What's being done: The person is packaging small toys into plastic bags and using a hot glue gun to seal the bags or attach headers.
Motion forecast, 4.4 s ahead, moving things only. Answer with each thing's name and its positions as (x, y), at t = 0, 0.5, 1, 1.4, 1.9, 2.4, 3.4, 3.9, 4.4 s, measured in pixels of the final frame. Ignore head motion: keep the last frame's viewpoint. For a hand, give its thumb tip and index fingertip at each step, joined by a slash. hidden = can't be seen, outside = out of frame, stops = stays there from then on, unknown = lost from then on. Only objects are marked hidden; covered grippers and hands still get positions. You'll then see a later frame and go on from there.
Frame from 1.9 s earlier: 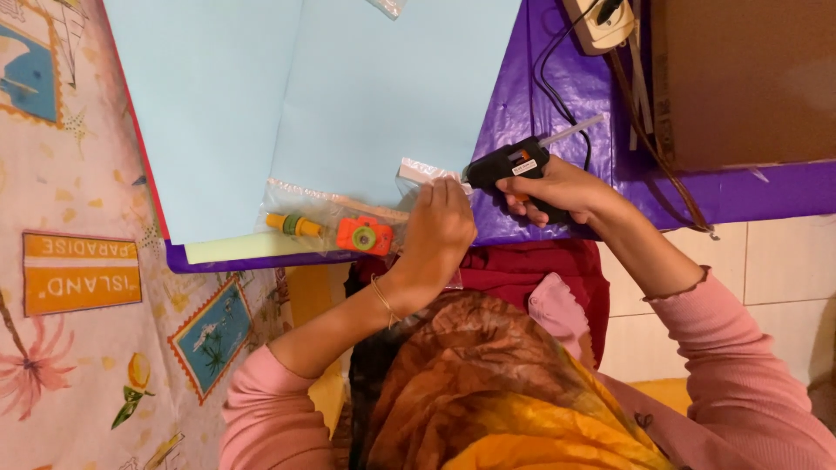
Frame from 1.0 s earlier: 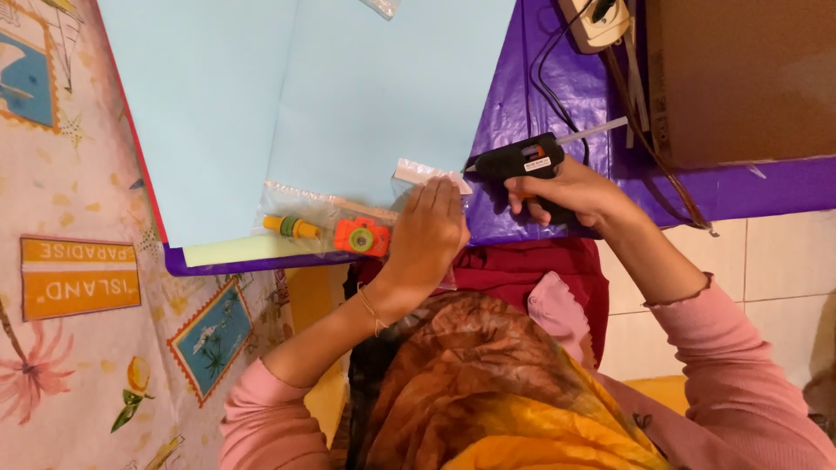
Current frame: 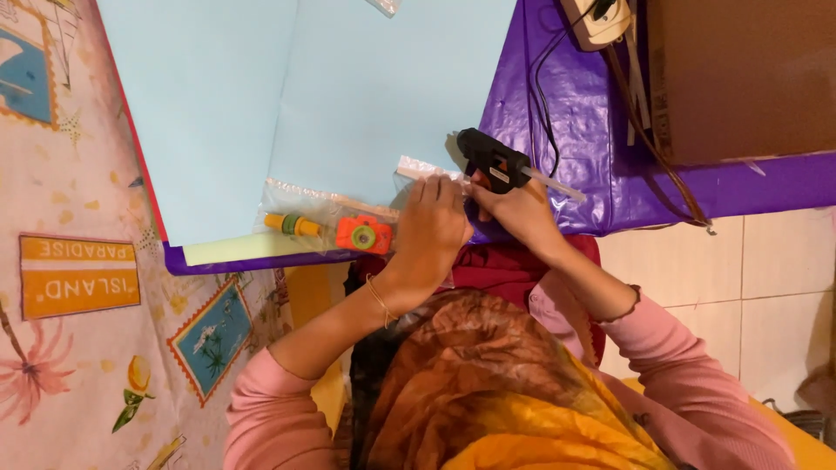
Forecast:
black hot glue gun: (495, 159) (498, 179) (515, 177) (504, 182) (498, 184) (517, 186) (512, 165) stops
right hand: (468, 191)/(473, 192) (483, 196)/(473, 193) (493, 199)/(481, 193) (477, 206)/(470, 207) (475, 205)/(468, 213) (504, 197)/(498, 216) (500, 184)/(499, 191) stops

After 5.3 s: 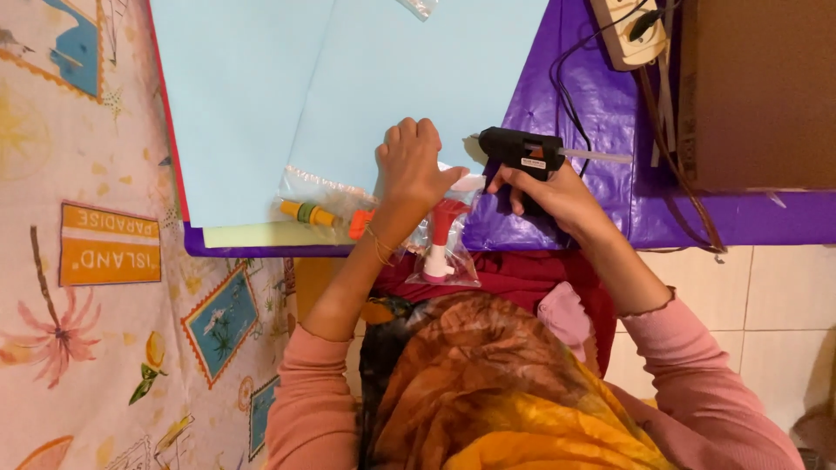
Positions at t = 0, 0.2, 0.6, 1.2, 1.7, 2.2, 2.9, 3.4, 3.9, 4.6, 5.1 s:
black hot glue gun: (522, 151) (527, 151) (516, 150) (513, 157) (511, 158) (515, 158) (543, 150) (535, 186) (532, 180) (544, 151) (552, 165)
left hand: (456, 169)/(437, 149) (453, 169)/(437, 150) (452, 169)/(436, 149) (435, 162)/(424, 145) (431, 164)/(422, 154) (441, 163)/(428, 149) (457, 170)/(433, 140) (448, 169)/(429, 142) (446, 154)/(435, 142) (410, 51)/(403, 41) (485, 50)/(480, 35)
right hand: (500, 167)/(496, 179) (502, 166)/(496, 177) (494, 168)/(488, 173) (493, 170)/(485, 176) (493, 172)/(487, 175) (493, 173)/(488, 177) (517, 168)/(509, 170) (532, 186)/(537, 166) (529, 173)/(542, 154) (559, 138)/(560, 126) (574, 167)/(560, 143)

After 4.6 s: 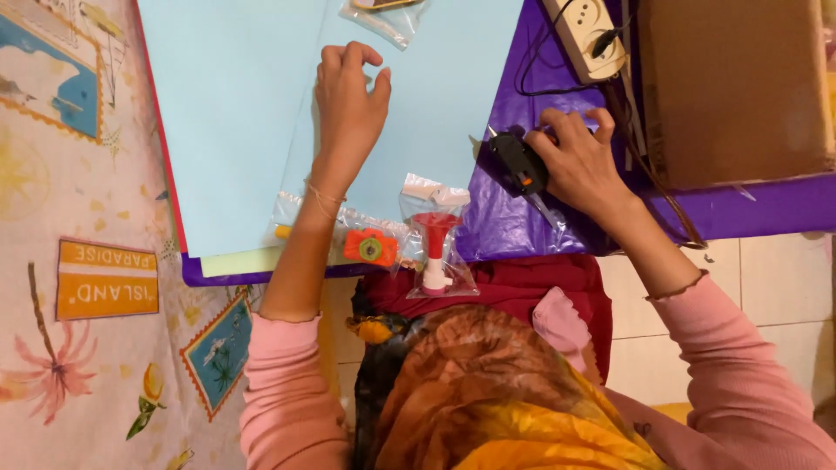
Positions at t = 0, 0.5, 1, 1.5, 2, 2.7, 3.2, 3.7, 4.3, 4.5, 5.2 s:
black hot glue gun: (517, 162) (523, 177) stops
left hand: (383, 75)/(375, 66) (454, 69)/(448, 56) (419, 80)/(420, 72) (458, 99)/(462, 93) (444, 90)/(452, 80) (461, 119)/(465, 107) (468, 114)/(473, 102) (472, 126)/(480, 104) (472, 121)/(483, 100) stops
right hand: (535, 147)/(534, 136) (553, 174)/(536, 152) (569, 180)/(539, 151) (511, 128)/(511, 114) (505, 125)/(513, 128) (508, 121)/(515, 124) (507, 122)/(516, 125) (506, 118)/(512, 125) (499, 117)/(511, 116) (497, 118)/(509, 113) (495, 97)/(496, 102)

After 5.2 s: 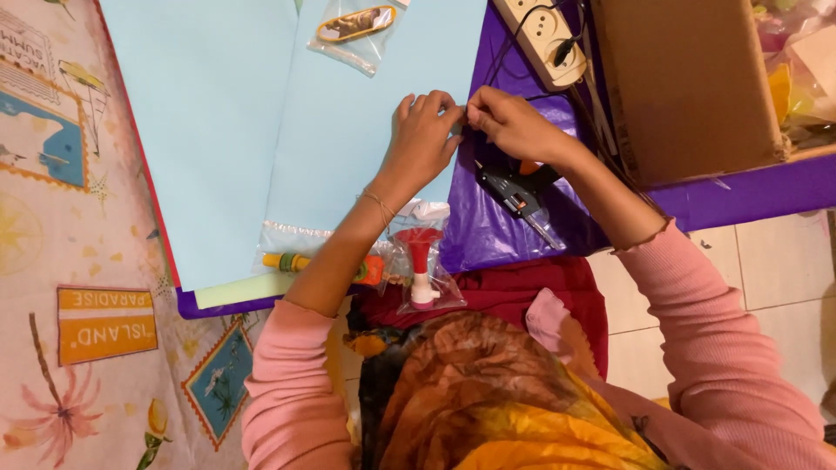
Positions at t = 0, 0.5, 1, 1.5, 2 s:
left hand: (455, 138)/(458, 121) (458, 128)/(456, 122) (496, 124)/(503, 127) (539, 129)/(535, 133) (524, 157)/(512, 190)
right hand: (472, 115)/(473, 119) (487, 96)/(488, 104) (513, 134)/(514, 123) (543, 137)/(563, 96) (561, 154)/(563, 135)

